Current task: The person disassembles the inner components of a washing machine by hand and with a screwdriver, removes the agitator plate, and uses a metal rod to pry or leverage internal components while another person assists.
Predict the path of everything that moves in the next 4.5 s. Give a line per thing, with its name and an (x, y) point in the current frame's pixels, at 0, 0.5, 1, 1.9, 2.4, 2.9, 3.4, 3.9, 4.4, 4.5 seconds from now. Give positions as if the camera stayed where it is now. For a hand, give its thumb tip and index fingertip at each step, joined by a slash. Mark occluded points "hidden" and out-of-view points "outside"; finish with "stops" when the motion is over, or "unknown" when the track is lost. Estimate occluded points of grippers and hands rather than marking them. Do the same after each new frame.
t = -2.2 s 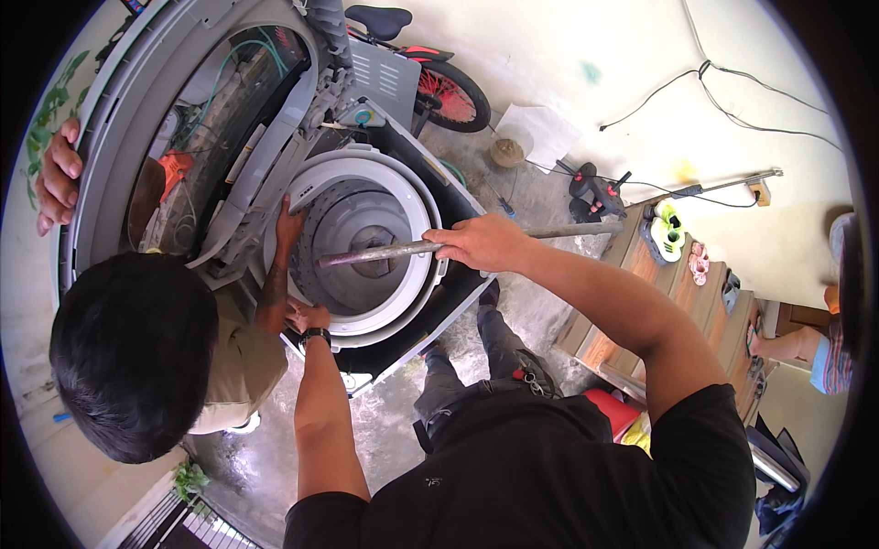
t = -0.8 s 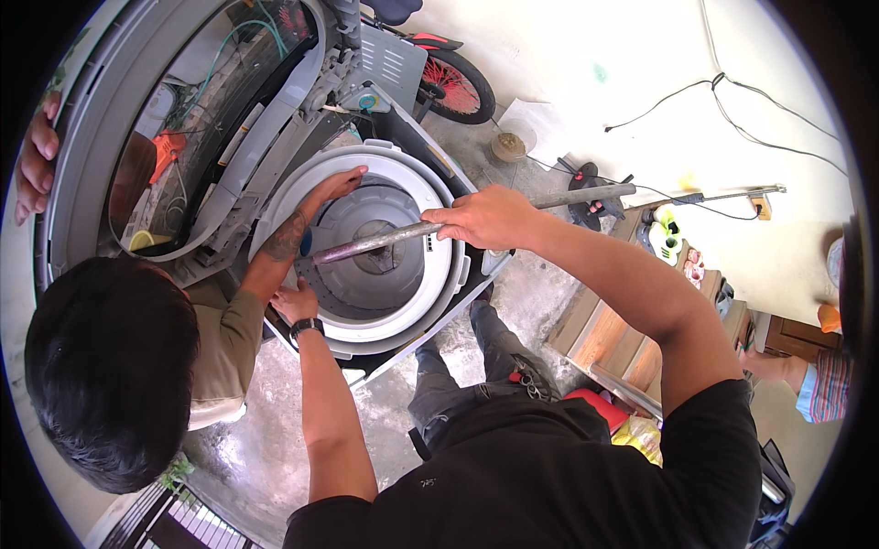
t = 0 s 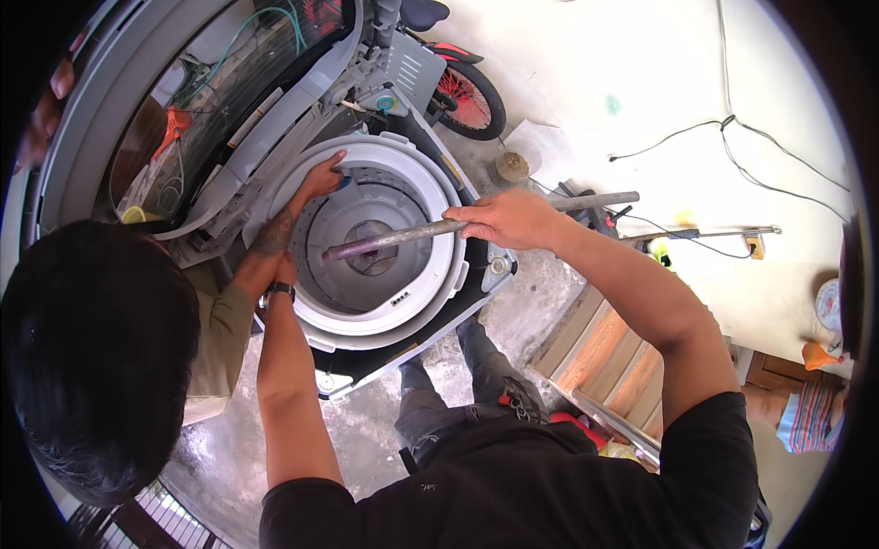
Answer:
long L-shaped metal socket wrench: (412, 233) (405, 243) (394, 216) (411, 220) (393, 240) (416, 222) (422, 221) (411, 210) (408, 217) (413, 212)
washing machine inner drum with white rim: (363, 243) (337, 244) (344, 234) (363, 244) (343, 248) (351, 241) (346, 250) (339, 246) (349, 247) (353, 244)
left hand: (294, 257)/(274, 238) (289, 302)/(252, 297) (274, 249)/(263, 240) (289, 249)/(273, 236) (302, 311)/(269, 312) (282, 231)/(269, 218) (303, 308)/(270, 299) (270, 241)/(258, 223) (298, 300)/(268, 296) (299, 295)/(272, 290)
right hand: (465, 235)/(450, 215) (455, 250)/(436, 226) (445, 217)/(425, 196) (464, 217)/(444, 198) (448, 236)/(430, 217) (456, 220)/(436, 203) (457, 222)/(441, 207) (446, 211)/(430, 193) (447, 222)/(434, 204) (450, 219)/(437, 202)

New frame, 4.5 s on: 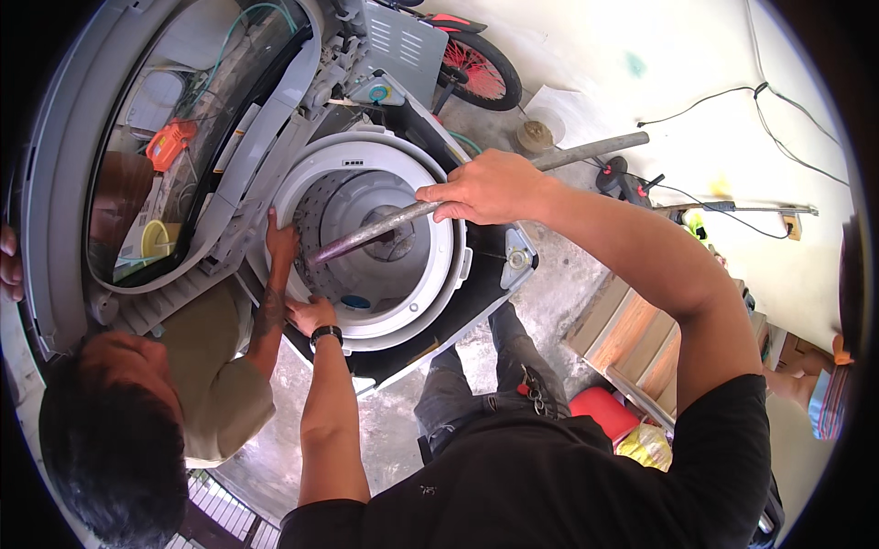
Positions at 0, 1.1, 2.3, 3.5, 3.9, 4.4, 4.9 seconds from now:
long L-shaped metal socket wrench: (401, 217) (425, 213) (419, 214) hidden (806, 263) (622, 183) (612, 250)
washing machine inner drum with white rim: (361, 237) (385, 233) (383, 244) (363, 235) stops
left hand: (312, 298)/(284, 297) (300, 254)/(278, 245) (345, 263)/(326, 243) unknown
right hand: (442, 221)/(427, 201) (463, 205)/(443, 188) (470, 205)/(462, 185) unknown

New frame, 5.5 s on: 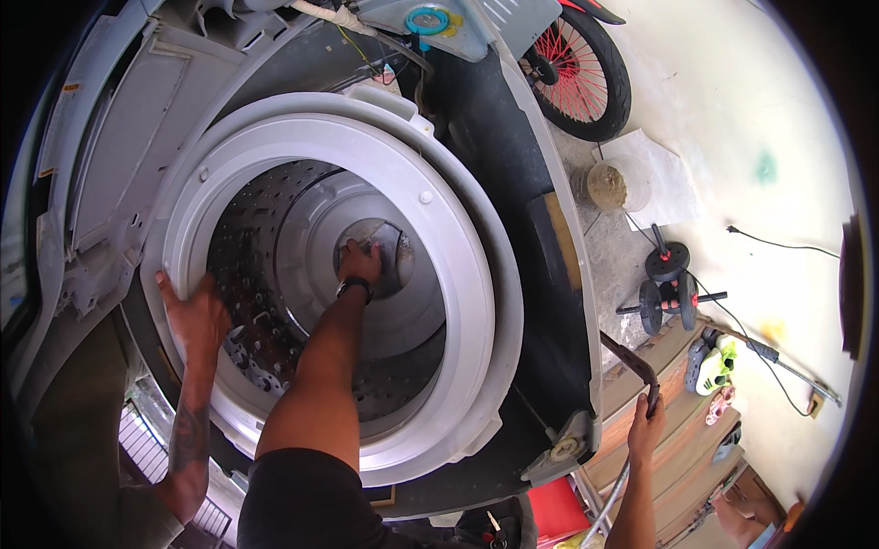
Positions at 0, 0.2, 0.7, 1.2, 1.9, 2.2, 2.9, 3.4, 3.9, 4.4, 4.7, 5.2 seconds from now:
long L-shaped metal socket wrench: (646, 373) (643, 372) (642, 361) (647, 358) (639, 366) (687, 423) (637, 411) (613, 423) (568, 441) (580, 425) (553, 427) (574, 415)
metal hex nut: (365, 247) (362, 248) (357, 254) (363, 255) (355, 483) (405, 530) outside (691, 396) (677, 365) (669, 376) (669, 376) hidden
left hand: (371, 256)/(358, 246) (375, 259)/(362, 248) (366, 259)/(349, 250) (373, 260)/(356, 251) (354, 464)/(348, 443) (406, 519)/(397, 497) outside (680, 406)/(691, 386) (661, 380)/(672, 373) (590, 381)/(593, 371) (541, 402)/(541, 391) (451, 464)/(453, 452)
right hand: (644, 392)/(643, 405) (644, 393)/(644, 404) (644, 381)/(645, 388) (648, 377)/(649, 385) (630, 382)/(631, 390) (677, 434)/(672, 443) (622, 425)/(622, 429) (638, 441)/(629, 445) (623, 453)/(625, 454) (612, 446)/(609, 450) (573, 457)/(575, 457) (573, 451)/(589, 447)

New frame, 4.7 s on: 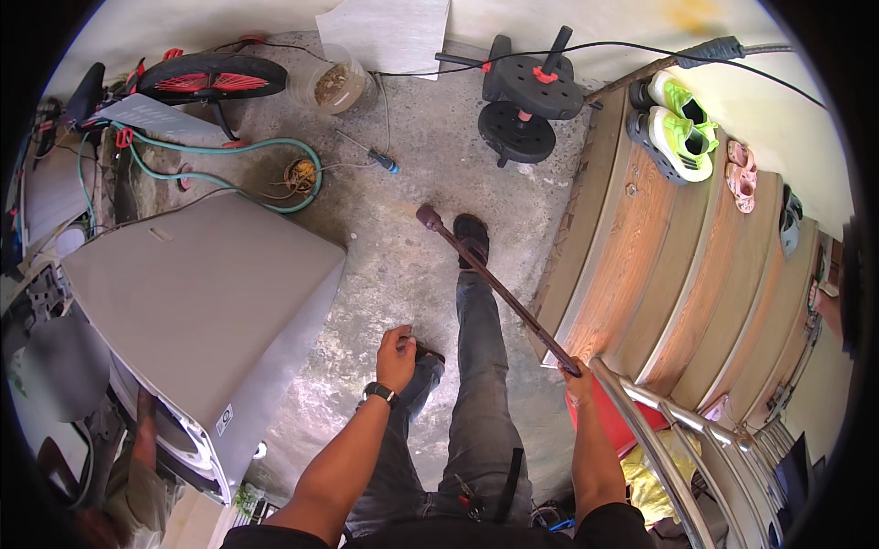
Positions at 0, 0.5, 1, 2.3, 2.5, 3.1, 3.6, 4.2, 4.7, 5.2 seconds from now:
long L-shaped metal socket wrench: (538, 332) (574, 293) (402, 290) hidden hidden (520, 414) stops
washing machine inner drum with white rim: (165, 423) (165, 423) (158, 384) (168, 385) (172, 392) (165, 386) stops
left hand: (412, 340)/(409, 327) (321, 440)/(317, 428) (220, 417)/(216, 407) (227, 442)/(225, 435) (227, 444)/(223, 436) (209, 436)/(233, 464) (213, 433)/(236, 462) (209, 436)/(236, 462) (203, 433)/(232, 460) (206, 418)/(237, 433)
right hand: (560, 365)/(564, 363) (572, 352)/(594, 337) (222, 388)/(216, 372) (211, 386)/(225, 360) (210, 388)/(222, 358) (194, 368)/(206, 336) (190, 373)/(200, 340) (193, 374)/(203, 341) (198, 365)/(207, 332) (196, 359)/(203, 322)

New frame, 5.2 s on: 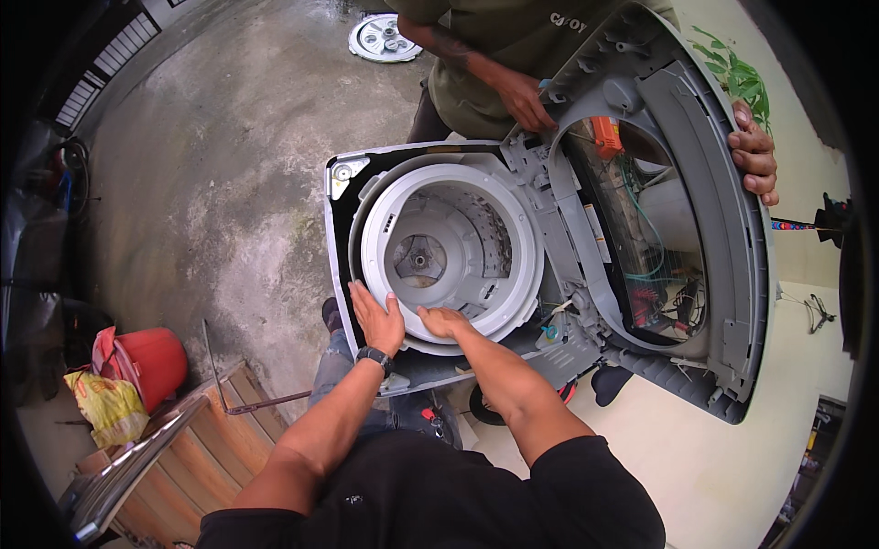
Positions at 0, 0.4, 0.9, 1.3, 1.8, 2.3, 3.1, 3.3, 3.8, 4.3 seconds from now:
washing machine inner drum with white rim: (450, 254) (444, 254) (445, 258) (451, 255) (448, 253) (445, 249) (443, 247) (449, 251) (445, 249) (432, 247)
left hand: (388, 293)/(357, 284) (358, 322)/(379, 333) (362, 323)/(382, 328) (360, 318)/(381, 323) (358, 320)/(377, 327) (357, 322)/(377, 331) (361, 319)/(381, 328) (358, 321)/(379, 330) (358, 318)/(375, 320) (498, 319)/(461, 305)
right hand: (420, 309)/(429, 318) (454, 237)/(467, 212) (416, 307)/(424, 316) (417, 308)/(421, 317) (419, 306)/(424, 316) (420, 304)/(426, 314) (424, 305)/(429, 314) (422, 310)/(426, 316) (426, 309)/(431, 305) (532, 299)/(513, 302)

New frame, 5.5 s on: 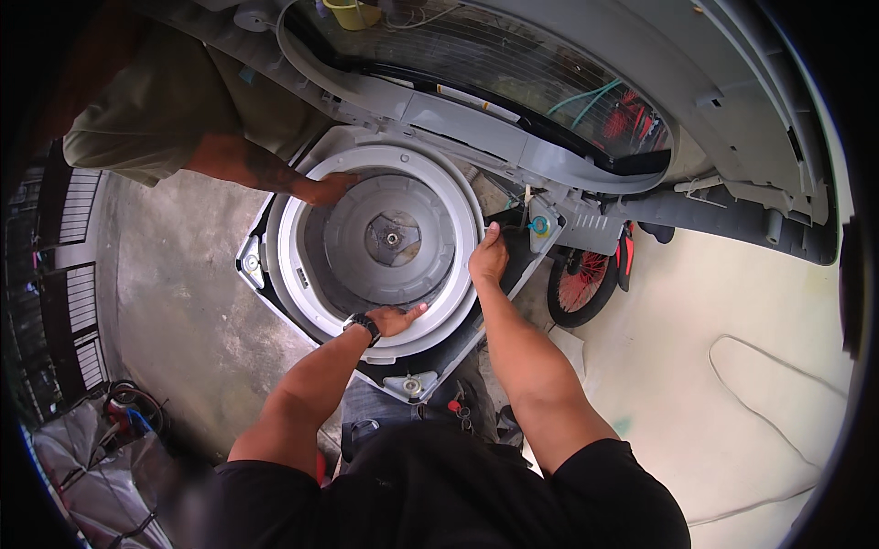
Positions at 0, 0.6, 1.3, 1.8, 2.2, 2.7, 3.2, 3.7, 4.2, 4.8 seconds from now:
left hand: (429, 300)/(417, 293) (434, 295)/(415, 309) (418, 300)/(409, 305) (444, 245)/(439, 265) (438, 262)/(435, 279) (436, 275)/(433, 282) (433, 268)/(430, 278) (438, 272)/(430, 281) (381, 314)/(362, 323) (381, 317)/(370, 320)
right hand: (494, 221)/(488, 230) (496, 226)/(489, 232) (496, 221)/(486, 233) (492, 230)/(485, 239) (484, 229)/(479, 237) (482, 230)/(478, 242) (484, 225)/(478, 236) (491, 224)/(486, 233) (505, 219)/(498, 230) (509, 210)/(503, 223)

